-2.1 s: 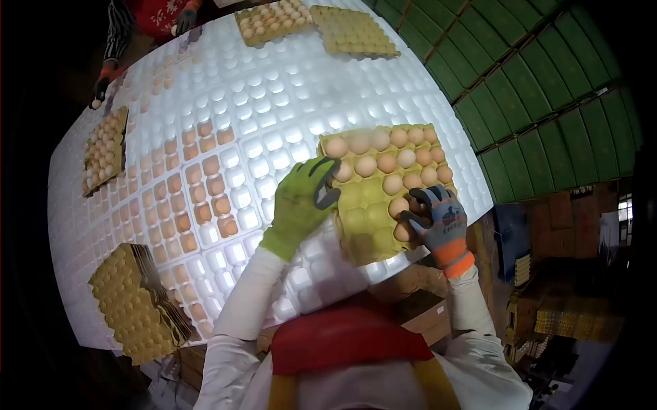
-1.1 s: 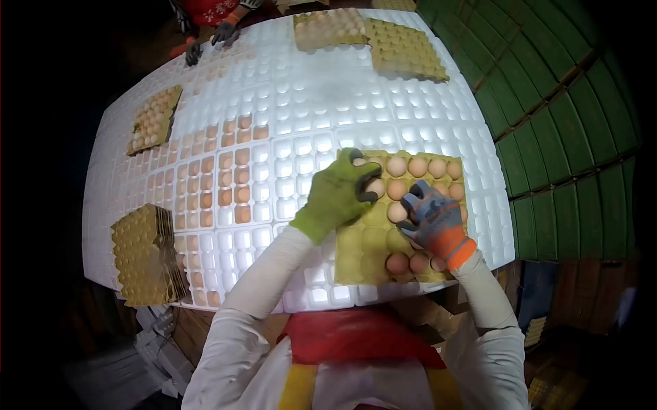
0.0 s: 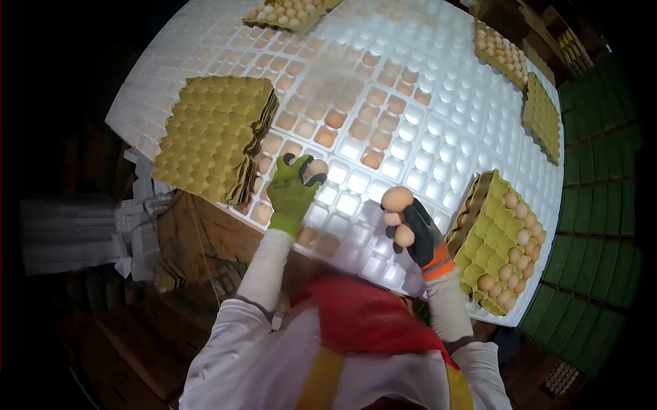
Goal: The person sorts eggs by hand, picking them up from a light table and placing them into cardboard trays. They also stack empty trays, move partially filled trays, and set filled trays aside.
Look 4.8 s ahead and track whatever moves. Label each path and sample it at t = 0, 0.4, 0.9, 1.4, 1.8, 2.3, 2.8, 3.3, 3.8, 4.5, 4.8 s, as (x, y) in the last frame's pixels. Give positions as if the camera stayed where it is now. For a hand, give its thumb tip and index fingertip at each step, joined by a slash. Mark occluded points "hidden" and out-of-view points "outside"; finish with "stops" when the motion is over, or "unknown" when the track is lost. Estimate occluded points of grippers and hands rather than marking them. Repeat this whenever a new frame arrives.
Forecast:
handful of brown eggs: (308, 168) (301, 180) (296, 192) hidden hidden hidden hidden hidden hidden hidden hidden
handful of brown eggs: (398, 213) (362, 151) (339, 172) hidden hidden hidden hidden hidden hidden hidden hidden
handful of brown eggs: hidden hidden hidden hidden (508, 290) (499, 290) (516, 262) (439, 128) (447, 91) (454, 117) hidden
handful of brown eggs: hidden hidden hidden hidden (530, 306) (540, 306) (531, 291) (517, 169) (463, 101) hidden hidden
left hand: (320, 177)/(308, 158) (309, 181)/(304, 165) (304, 203)/(304, 181) (419, 242)/(429, 220) (505, 299)/(513, 281) (498, 297)/(502, 281) (506, 282)/(516, 274) (443, 136)/(437, 117) (446, 97)/(447, 90) (452, 131)/(461, 117) (515, 200)/(526, 187)
right hand: (407, 207)/(391, 203) (357, 151)/(363, 136) (345, 183)/(342, 168) (496, 295)/(508, 284) (524, 317)/(538, 300) (536, 312)/(543, 293) (529, 296)/(531, 285) (520, 170)/(514, 158) (459, 98)/(461, 95) (497, 90)/(492, 87) (553, 238)/(554, 232)

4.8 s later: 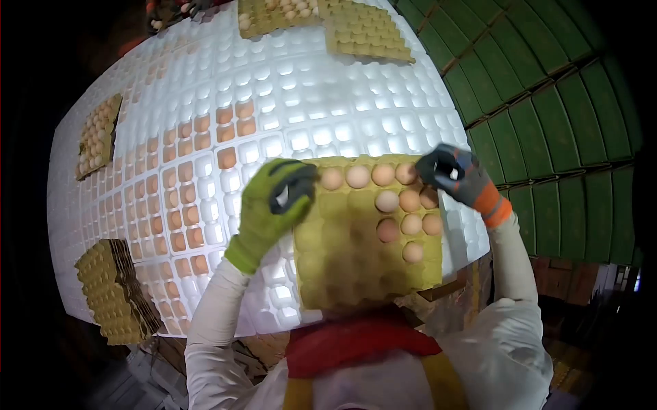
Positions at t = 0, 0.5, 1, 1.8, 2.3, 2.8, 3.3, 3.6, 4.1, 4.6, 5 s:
handful of brown eggs: (387, 217) (378, 231) (321, 213) (264, 102) (282, 104) hidden hidden hidden hidden hidden hidden
handful of brown eggs: (417, 234) (468, 232) (468, 226) (296, 91) (303, 107) hidden hidden hidden hidden hidden hidden
handful of brown eggs: (344, 177) (344, 177) (344, 177) hidden hidden (355, 176) (407, 199) (392, 171) (413, 160) (335, 89) (345, 104)
handful of brown eggs: hidden hidden hidden hidden hidden (416, 171) (449, 225) (486, 206) (486, 195) (377, 79) (379, 79)
left hand: (305, 196)/(309, 167) (401, 246)/(392, 212) (339, 212)/(322, 179) (265, 110)/(258, 98) (292, 109)/(288, 86) (362, 184)/(369, 149) (427, 215)/(426, 189) (427, 167)/(422, 154) (422, 182)/(425, 172) (342, 90)/(336, 79) (340, 101)/(344, 93)
right hand: (428, 176)/(425, 165) (448, 251)/(458, 217) (472, 216)/(450, 197) (293, 98)/(302, 86) (300, 106)/(301, 95) (414, 186)/(412, 161) (440, 238)/(443, 209) (458, 215)/(458, 186) (479, 193)/(468, 179) (366, 86)/(377, 78) (374, 77)/(375, 71)

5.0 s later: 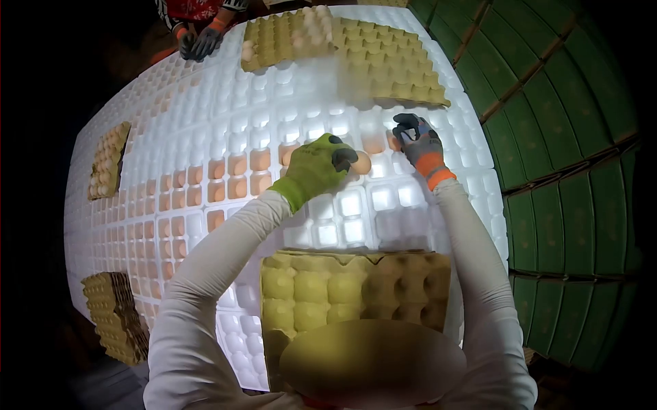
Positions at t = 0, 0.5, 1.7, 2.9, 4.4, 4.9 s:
yellow-green cardboard egg tray: (354, 318) (354, 318) (349, 326) (102, 321) stops
handful of brown eggs: (357, 163) (348, 140) hidden hidden hidden hidden
handful of brown eggs: (396, 141) (402, 162) (376, 176) hidden hidden hidden
handful of brown eggs: hidden hidden hidden hidden outside (313, 376)
left hand: (344, 167)/(351, 156) (351, 149)/(353, 132) (266, 360)/(257, 332) (115, 353)/(107, 353) (271, 378)/(267, 358) (279, 368)/(272, 346)
right hand: (394, 131)/(397, 121) (392, 145)/(392, 132) (436, 336)/(437, 321) (263, 409)/(260, 398) (369, 409)/(360, 384) (317, 371)/(321, 350)

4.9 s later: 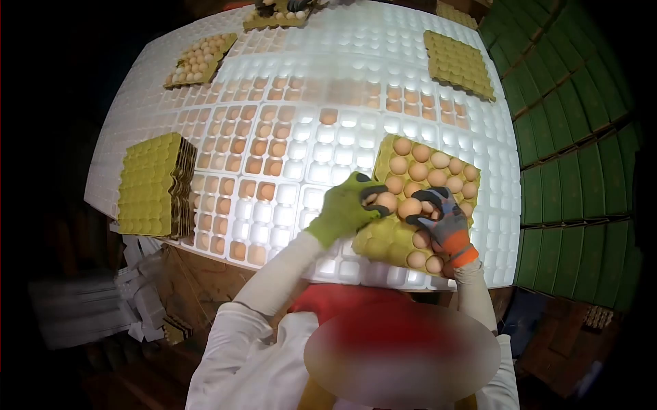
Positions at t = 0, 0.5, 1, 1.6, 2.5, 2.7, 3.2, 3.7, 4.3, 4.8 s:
handful of brown eggs: (381, 201) (302, 112) (297, 137) hidden hidden hidden hidden hidden hidden hidden
handful of brown eggs: (417, 209) (328, 123) (315, 144) (321, 147) hidden hidden hidden hidden hidden hidden
handful of brown eggs: hidden hidden hidden (396, 165) (403, 139) (396, 136) (350, 126) (337, 144) hidden hidden
handful of brown eggs: hidden hidden hidden (418, 186) (431, 149) (428, 150) (388, 112) (363, 129) hidden hidden
left hand: (382, 211)/(384, 186) (303, 116)/(301, 103) (303, 144)/(307, 125) (392, 198)/(402, 176) (398, 152)/(407, 132) (397, 149)/(394, 127) (353, 130)/(356, 115) (340, 152)/(338, 130) (432, 249)/(442, 233) (416, 262)/(424, 240)
right hand: (412, 217)/(418, 197) (323, 130)/(336, 116) (320, 137)/(324, 132) (416, 199)/(425, 186) (428, 162)/(431, 142) (425, 158)/(433, 145) (381, 118)/(383, 109) (361, 135)/(359, 124) (462, 266)/(469, 248) (442, 274)/(453, 251)

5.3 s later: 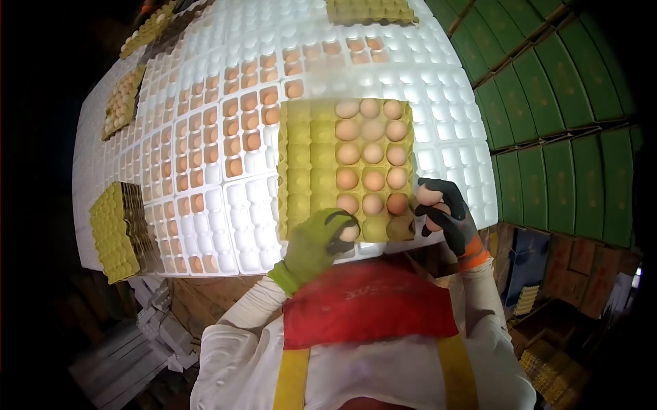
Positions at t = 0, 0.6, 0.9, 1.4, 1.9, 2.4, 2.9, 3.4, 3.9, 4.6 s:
handful of brown eggs: (347, 232) (317, 203) (346, 176) (257, 219) (198, 229) (180, 224) hidden hidden hidden hidden
handful of brown eggs: (433, 205) (425, 206) (420, 204) (333, 228) (210, 199) (223, 215) hidden hidden hidden hidden
handful of brown eggs: hidden hidden hidden hidden hidden hidden hidden (366, 203) (333, 176) (236, 215)
handful of brown eggs: hidden hidden hidden hidden hidden hidden hidden (434, 169) (413, 147) (356, 194)
left hand: (345, 247)/(349, 221) (331, 212)/(326, 182) (345, 196)/(350, 167) (239, 219)/(258, 204) (209, 234)/(196, 224) (186, 223)/(178, 210) (252, 224)/(243, 201) (367, 213)/(358, 185) (344, 181)/(331, 153) (231, 220)/(238, 201)
right hand: (429, 211)/(426, 183) (418, 221)/(424, 195) (429, 196)/(409, 185) (335, 224)/(321, 213) (206, 206)/(205, 187) (217, 215)/(216, 206) (355, 208)/(354, 183) (413, 181)/(422, 149) (400, 156)/(397, 139) (356, 194)/(347, 178)

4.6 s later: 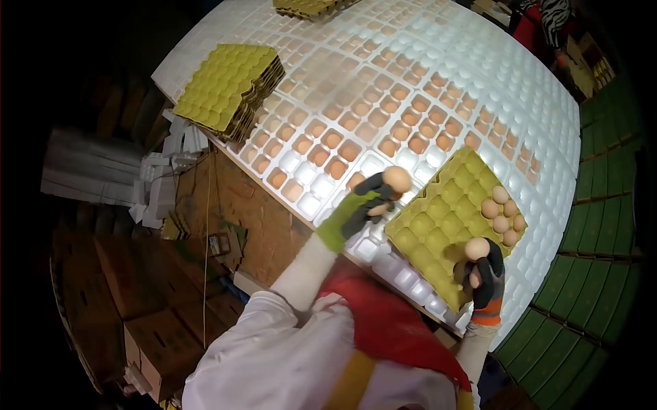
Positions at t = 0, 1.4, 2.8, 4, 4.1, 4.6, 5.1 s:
handful of brown eggs: (388, 190) (302, 195) hidden hidden hidden hidden hidden
handful of brown eggs: (476, 258) (343, 200) hidden hidden hidden hidden hidden
handful of brown eggs: hidden hidden (506, 208) (521, 205) (521, 193) (498, 150) (494, 161)
handful of brown eggs: hidden hidden (541, 255) (538, 241) (539, 242) (543, 199) (536, 192)
left hand: (385, 190)/(397, 181) (313, 208)/(323, 193) (498, 214)/(510, 197) (516, 217)/(523, 207) (520, 204)/(524, 184) (499, 158)/(502, 146) (497, 170)/(499, 166)
right hand: (477, 258)/(481, 243) (343, 199)/(346, 187) (535, 260)/(545, 247) (540, 244)/(539, 230) (541, 244)/(540, 230) (542, 202)/(546, 192) (534, 195)/(537, 186)

